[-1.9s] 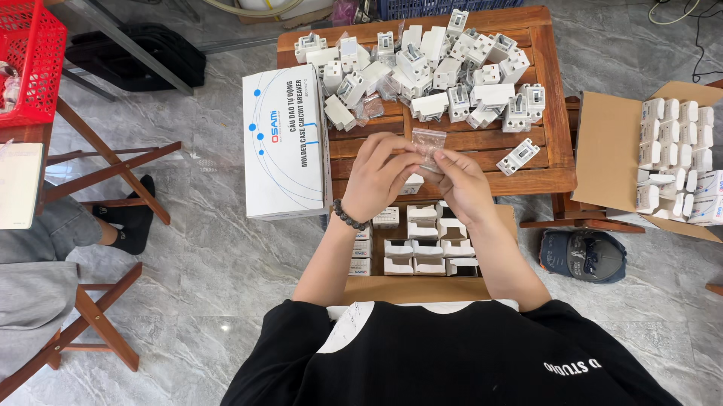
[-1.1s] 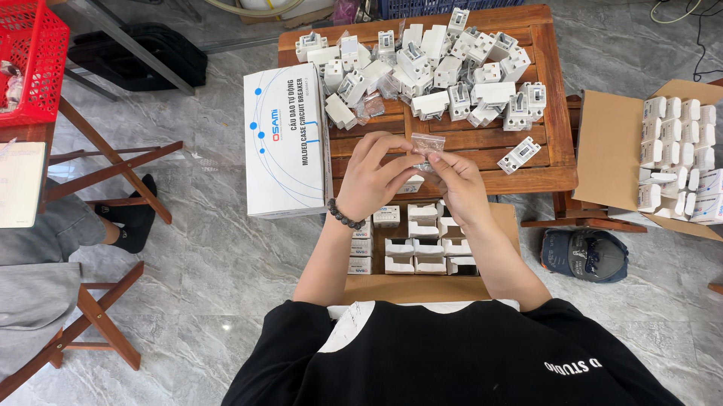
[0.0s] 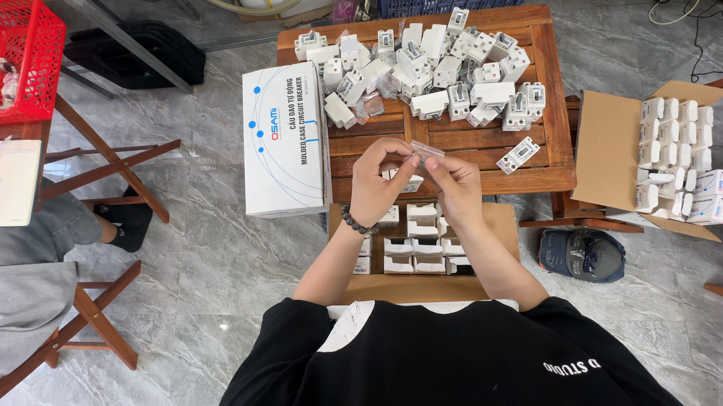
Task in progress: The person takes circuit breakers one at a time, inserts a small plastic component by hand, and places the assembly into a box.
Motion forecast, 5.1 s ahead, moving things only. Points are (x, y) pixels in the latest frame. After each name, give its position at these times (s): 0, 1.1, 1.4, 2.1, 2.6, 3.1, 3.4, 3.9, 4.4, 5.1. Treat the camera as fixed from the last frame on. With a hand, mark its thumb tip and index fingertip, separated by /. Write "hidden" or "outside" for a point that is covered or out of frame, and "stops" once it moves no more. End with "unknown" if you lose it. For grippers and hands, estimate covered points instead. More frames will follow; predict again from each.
small clear plastic bag of screws: (426, 153) (417, 159) (409, 153) (411, 158) (412, 168) hidden hidden hidden hidden hidden
left hand: (415, 158)/(411, 153) (408, 158)/(408, 152) (398, 147)/(391, 147) (408, 157)/(408, 149) (411, 169)/(414, 168) (411, 169)/(414, 158) (412, 170)/(407, 150) (366, 155)/(374, 145) (378, 185)/(401, 152) (395, 164)/(400, 164)
right hand: (430, 160)/(423, 155) (430, 153)/(428, 146) (418, 155)/(416, 157) (418, 184)/(424, 174) (419, 190)/(427, 175) (418, 190)/(425, 176) (419, 186)/(424, 174) (423, 168)/(423, 159) (426, 181)/(414, 170) (416, 161)/(412, 161)

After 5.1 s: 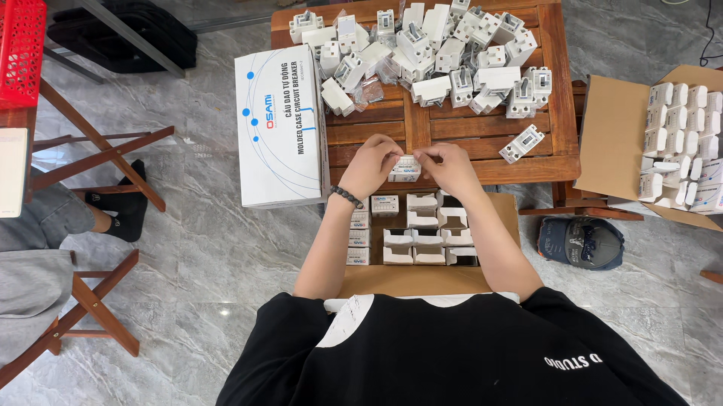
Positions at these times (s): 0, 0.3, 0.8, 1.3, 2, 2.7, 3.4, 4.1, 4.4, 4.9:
small white OSAMI breaker box: (404, 169) (405, 168) (403, 169) (402, 169) (403, 168) (381, 205) (384, 204) (387, 207) (387, 229) (387, 229)
small white OSAMI breaker box: (398, 237) (398, 237) (398, 237) (398, 237) (398, 237) (396, 242) (400, 240) (403, 241) (405, 238) (416, 205)
left hand: (396, 156)/(401, 155) (394, 154)/(398, 154) (393, 155)/(396, 154) (393, 157)/(393, 154) (399, 180)/(398, 152) (385, 217)/(388, 197) (386, 215)/(387, 200) (379, 232)/(386, 217) (381, 240)/(397, 224) (394, 206)/(397, 205)
right hand: (417, 153)/(413, 152) (414, 151)/(413, 151) (410, 154)/(411, 153) (410, 156)/(411, 152) (421, 155)/(420, 149) (406, 251)/(406, 242) (417, 263)/(416, 261) (417, 261)/(416, 259) (416, 256)/(413, 253) (427, 234)/(426, 192)

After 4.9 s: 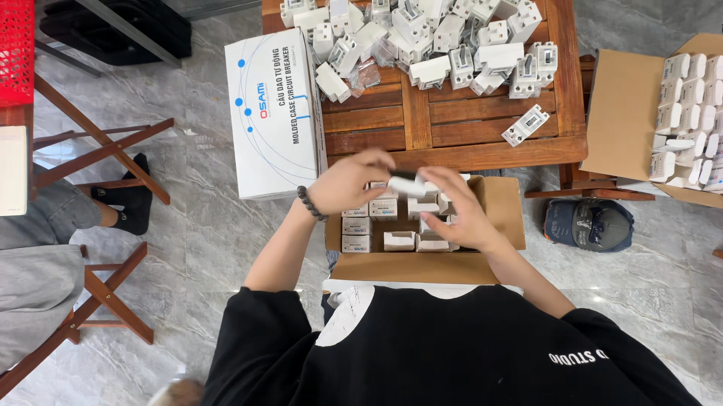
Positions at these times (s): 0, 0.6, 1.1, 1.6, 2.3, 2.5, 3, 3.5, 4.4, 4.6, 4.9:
small white OSAMI breaker box: (408, 186) (432, 132) (429, 135) (407, 190) (407, 190) (407, 190) (407, 190) (407, 190) (407, 190) (407, 190) hidden
white circuit breaker with grey switch: (525, 125) (525, 125) (522, 127) (546, 51) (474, 114) (457, 123) (448, 138) (449, 136) (430, 124) (432, 129) (445, 140)
left hand: (388, 188)/(391, 187) (411, 161)/(411, 162) (411, 178)/(419, 165) (456, 140)/(460, 84) (465, 177)/(447, 80) (452, 160)/(440, 90) (453, 159)/(444, 116) (453, 160)/(448, 116) (382, 129)/(417, 106) (397, 121)/(424, 105) (404, 133)/(432, 116)
right hand: (422, 216)/(419, 173) (477, 169)/(482, 149) (504, 145)/(538, 107) (504, 81)/(563, 25) (439, 171)/(505, 87) (458, 143)/(490, 110) (416, 152)/(443, 119) (472, 142)/(475, 95) (414, 151)/(433, 99) (419, 151)/(435, 108) (419, 169)/(447, 118)

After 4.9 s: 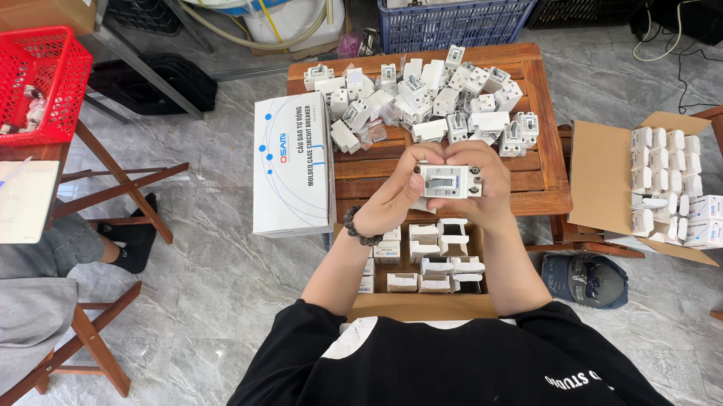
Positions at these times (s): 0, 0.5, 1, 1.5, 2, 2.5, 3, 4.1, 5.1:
white circuit breaker with grey switch: (447, 182) (443, 188) (442, 186) (439, 194) (442, 203) (433, 189) (437, 193) (445, 177) (439, 191)
left hand: (415, 172)/(438, 160) (435, 183)/(432, 170) (447, 186)/(438, 173) (429, 179)/(435, 174) (427, 202)/(440, 183) (441, 189)/(430, 174) (432, 183)/(433, 177) (416, 192)/(416, 153) (433, 203)/(424, 159)
right hand: (427, 202)/(450, 161) (423, 205)/(447, 172) (423, 203)/(442, 168) (417, 202)/(441, 174) (425, 228)/(446, 180) (420, 208)/(441, 172) (420, 210)/(441, 174) (446, 202)/(477, 163) (468, 211)/(466, 162)

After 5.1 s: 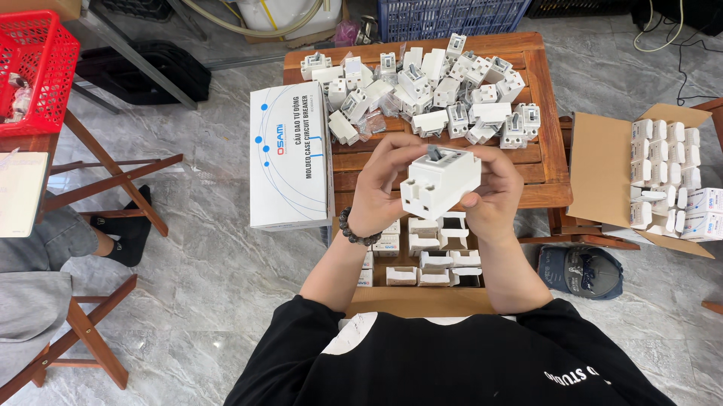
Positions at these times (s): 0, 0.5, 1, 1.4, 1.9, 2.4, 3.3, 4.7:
white circuit breaker with grey switch: (441, 180) (434, 181) (439, 172) (441, 170) (441, 169) (448, 176) (440, 174) (440, 157)
left hand: (435, 192)/(426, 148) (432, 198)/(419, 152) (428, 192)/(415, 145) (436, 190)/(422, 151) (440, 189)/(424, 147) (441, 190)/(431, 145) (437, 195)/(423, 144) (399, 159)/(407, 130)
right hand: (470, 201)/(467, 151) (466, 187)/(440, 148) (475, 192)/(478, 153) (455, 208)/(479, 154) (469, 179)/(478, 156) (485, 172)/(472, 150) (462, 165)/(434, 165) (474, 180)/(450, 179)

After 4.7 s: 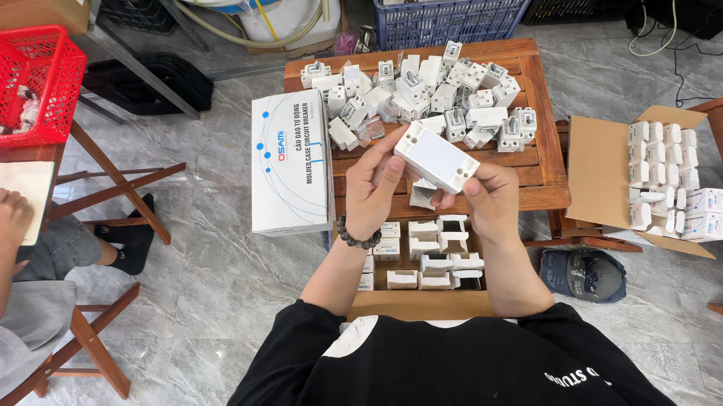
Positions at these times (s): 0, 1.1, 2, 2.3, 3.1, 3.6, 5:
small white OSAMI breaker box: (425, 194) (425, 194) (425, 194) (425, 194) (421, 199) (415, 186) (419, 179)
white circuit breaker with grey switch: (436, 159) (435, 170) (432, 180) (443, 160) (435, 153) (425, 140) (413, 157)
left hand: (396, 161)/(404, 133) (393, 168)/(405, 158) (396, 163)/(402, 175) (434, 199)/(410, 131) (423, 181)/(409, 140) (407, 157)/(401, 125) (414, 161)/(411, 144)
right hand: (469, 180)/(447, 181) (469, 174)/(455, 209) (463, 178)/(447, 188) (485, 155)/(462, 184) (410, 161)/(417, 153) (413, 188)/(419, 155) (432, 177)/(429, 170)

